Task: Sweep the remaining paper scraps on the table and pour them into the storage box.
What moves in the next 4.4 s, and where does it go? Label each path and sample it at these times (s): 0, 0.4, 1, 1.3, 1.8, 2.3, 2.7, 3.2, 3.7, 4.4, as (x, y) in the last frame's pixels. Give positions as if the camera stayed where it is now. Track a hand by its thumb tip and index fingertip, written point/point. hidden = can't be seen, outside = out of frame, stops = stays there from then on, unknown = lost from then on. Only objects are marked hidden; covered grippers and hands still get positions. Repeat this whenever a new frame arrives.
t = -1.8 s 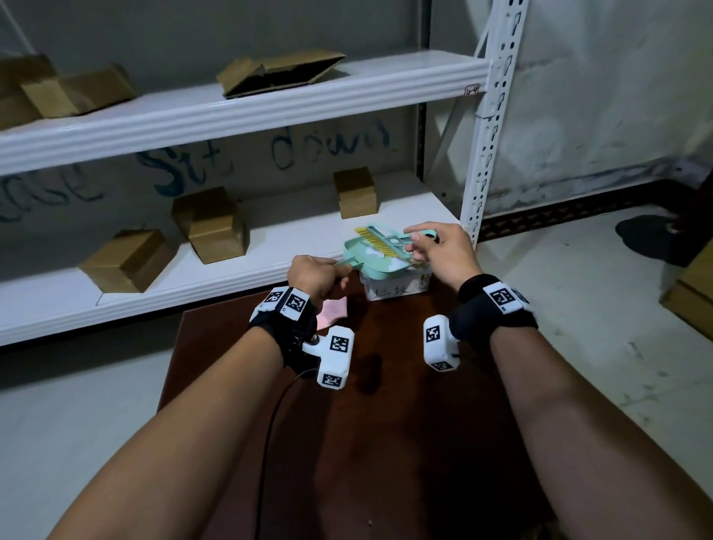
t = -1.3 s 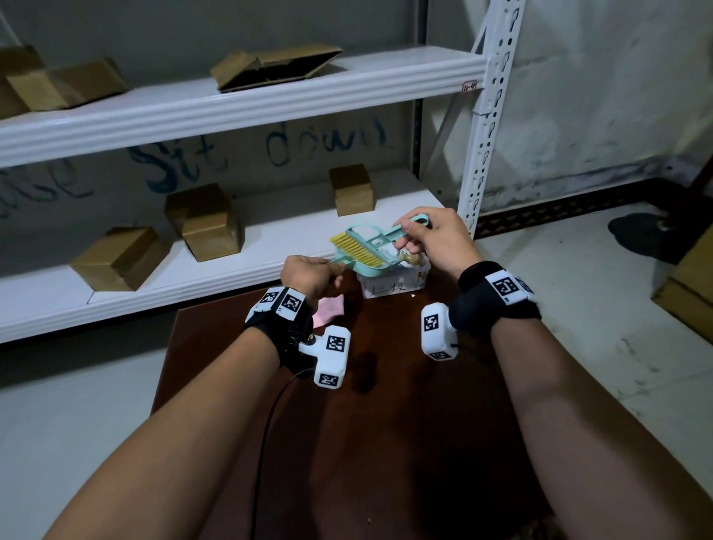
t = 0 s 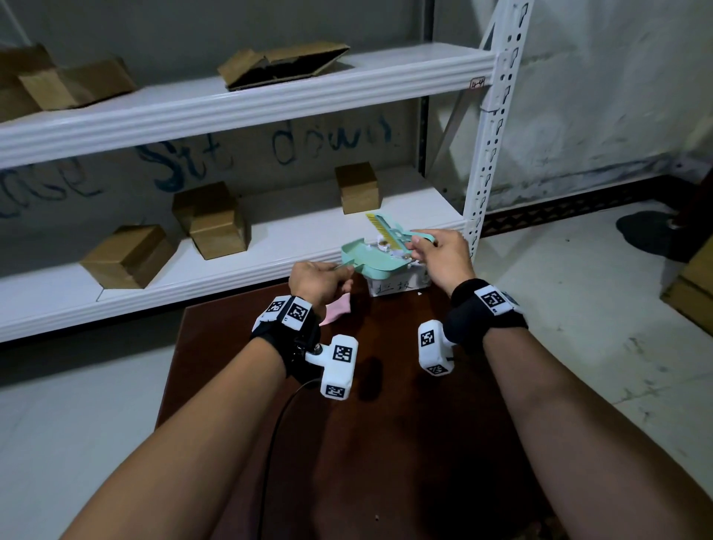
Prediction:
mint green dustpan: (372, 262) (372, 266) (370, 263) (372, 257) (349, 255) (346, 295) (332, 316) (312, 314) (312, 350) (330, 366)
small green broom with yellow bristles: (391, 233) (370, 233) (394, 231) (402, 228) (430, 237) (418, 271) (410, 295) (397, 314) (426, 296) (416, 303)
left hand: (353, 272)/(349, 276) (352, 274)/(349, 278) (350, 271)/(347, 277) (347, 268)/(345, 273) (322, 271)/(321, 273) (312, 318)/(313, 317) (297, 342)/(300, 338) (276, 341)/(279, 337) (270, 365)/(272, 362) (287, 376)/(290, 375)
right hand: (413, 237)/(407, 239) (406, 240)/(398, 241) (432, 227)/(424, 237) (435, 230)/(427, 235) (464, 225)/(456, 234) (441, 268)/(444, 268) (429, 294)/(427, 286) (412, 313)/(416, 316) (431, 281)/(438, 286) (428, 309)/(433, 308)

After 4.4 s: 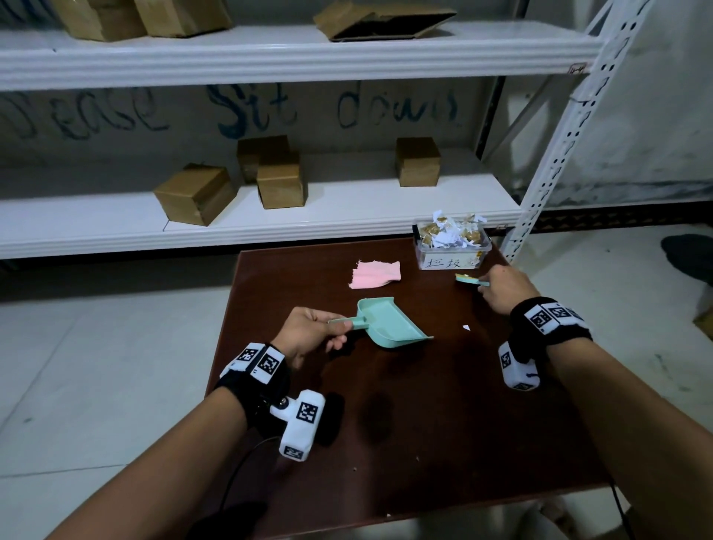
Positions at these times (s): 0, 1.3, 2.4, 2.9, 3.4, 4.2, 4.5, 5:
mint green dustpan: (388, 323) (403, 347) (395, 347) (403, 353) (398, 319) (441, 229) (442, 230) (436, 232)
small green broom with yellow bristles: (470, 281) (486, 314) (455, 327) (425, 314) (468, 276) (462, 205) (470, 196) (467, 212)
left hand: (348, 325)/(349, 325) (362, 346)/(360, 343) (352, 347)/(353, 341) (359, 355)/(358, 350) (357, 328)/(357, 325) (413, 238)/(412, 242) (413, 240)/(412, 243) (407, 240)/(407, 242)
right hand: (482, 288)/(485, 288) (473, 284)/(488, 298) (446, 293)/(454, 302) (430, 282)/(435, 296) (484, 236)/(484, 254) (503, 202)/(490, 200) (501, 207)/(495, 196) (503, 210)/(493, 206)

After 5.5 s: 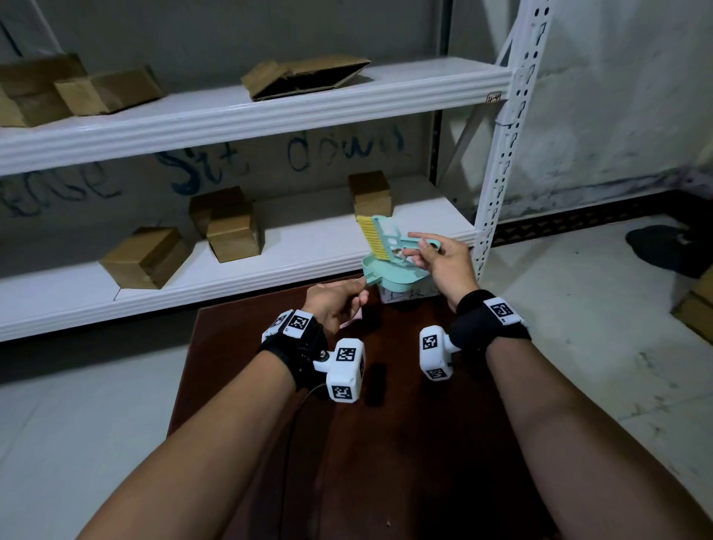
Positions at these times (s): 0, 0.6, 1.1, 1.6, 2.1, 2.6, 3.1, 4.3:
mint green dustpan: (392, 274) (383, 269) (357, 247) (298, 275) (283, 300) (311, 347) (321, 331) (313, 384)
small green broom with yellow bristles: (382, 238) (417, 221) (418, 211) (370, 250) (353, 256) (328, 323) (321, 331) (302, 369)
left hand: (363, 283)/(364, 286) (354, 281)/(353, 283) (320, 264)/(323, 267) (260, 298)/(265, 299) (240, 330)/(248, 327) (261, 351)/(272, 362) (289, 370)/(306, 364) (294, 353)/(300, 367)
right hand: (424, 243)/(414, 236) (444, 230)/(438, 221) (466, 214)/(449, 212) (432, 229)/(417, 241) (411, 226)/(391, 239) (336, 283)/(345, 295) (298, 369)/(322, 358) (314, 376)/(314, 369)

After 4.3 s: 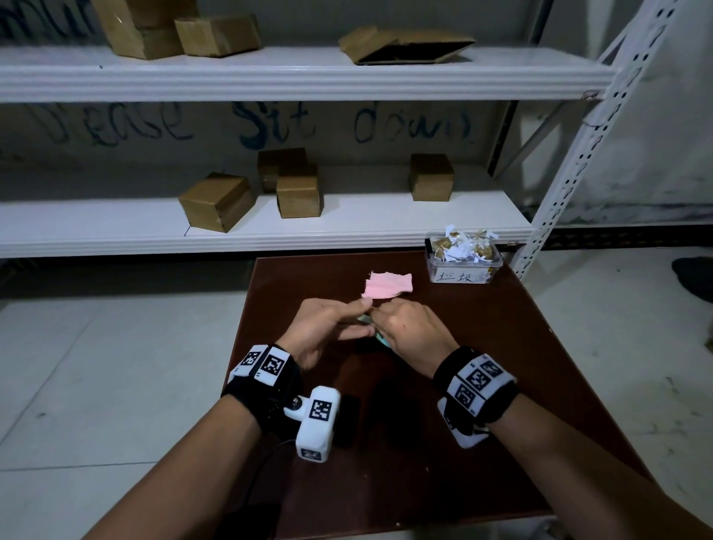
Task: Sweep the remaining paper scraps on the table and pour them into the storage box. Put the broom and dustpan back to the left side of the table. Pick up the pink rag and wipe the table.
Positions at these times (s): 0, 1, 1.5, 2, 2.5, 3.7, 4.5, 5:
mint green dustpan: (381, 336) (295, 258) (274, 237) (206, 224) (171, 215) (180, 204) (258, 267) (260, 270)
small green broom with yellow bristles: (370, 322) (296, 250) (275, 229) (205, 216) (170, 206) (179, 195) (258, 260) (261, 264)
pink rag: (388, 285) (388, 285) (385, 285) (362, 273) (284, 263) (239, 404) (255, 498) (295, 329)
left hand: (370, 305)/(367, 320) (263, 293)/(270, 284) (234, 275)/(245, 268) (171, 263)/(178, 257) (148, 256)/(153, 246) (154, 247)/(158, 238) (220, 296)/(230, 288) (220, 294)/(232, 288)
right hand: (379, 330)/(379, 325) (473, 258)/(464, 255) (386, 311)/(398, 272) (332, 299)/(343, 277) (260, 292)/(266, 269) (252, 424)/(226, 408) (287, 517)/(256, 515) (305, 349)/(285, 338)

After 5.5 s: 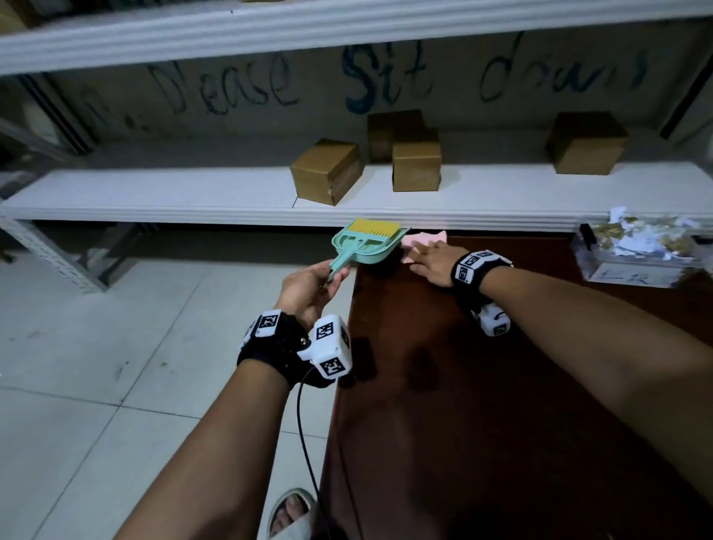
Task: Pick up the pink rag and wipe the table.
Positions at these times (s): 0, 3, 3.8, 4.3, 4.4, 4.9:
mint green dustpan: (367, 243) (422, 263) (434, 264) stops
small green broom with yellow bristles: (368, 236) (422, 261) (430, 263) stops
pink rag: (423, 244) (455, 509) (464, 512) (472, 516) (474, 518) (479, 530)
left hand: (328, 271)/(341, 264) (407, 273)/(397, 257) (420, 252)/(408, 220) (456, 226)/(452, 199) (458, 225)/(452, 200) (464, 267)/(456, 237)
right hand: (407, 268)/(402, 250) outside outside outside outside outside

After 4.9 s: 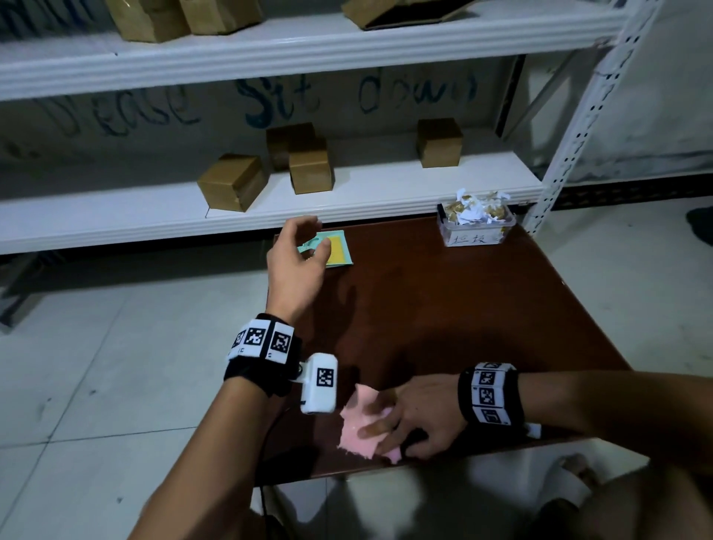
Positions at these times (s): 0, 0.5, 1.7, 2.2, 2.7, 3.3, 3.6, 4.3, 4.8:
pink rag: (367, 424) (390, 435) (387, 355) (393, 279) (392, 252) (388, 234) (391, 231) (391, 259) (400, 315)
left hand: (325, 241)/(317, 222) (317, 238)/(301, 213) (317, 228)/(295, 204) (300, 221)/(277, 203) (290, 215)/(275, 202) (273, 205)/(259, 196) (270, 206)/(255, 196) (290, 203)/(276, 195) (329, 206)/(315, 201)
right hand: (402, 447)/(375, 446) (412, 452)/(397, 456) (395, 363)/(378, 352) (388, 291)/(389, 270) (387, 262)/(389, 245) (379, 236)/(388, 230) (385, 240)/(393, 226) (386, 268)/(388, 250) (398, 325)/(395, 303)

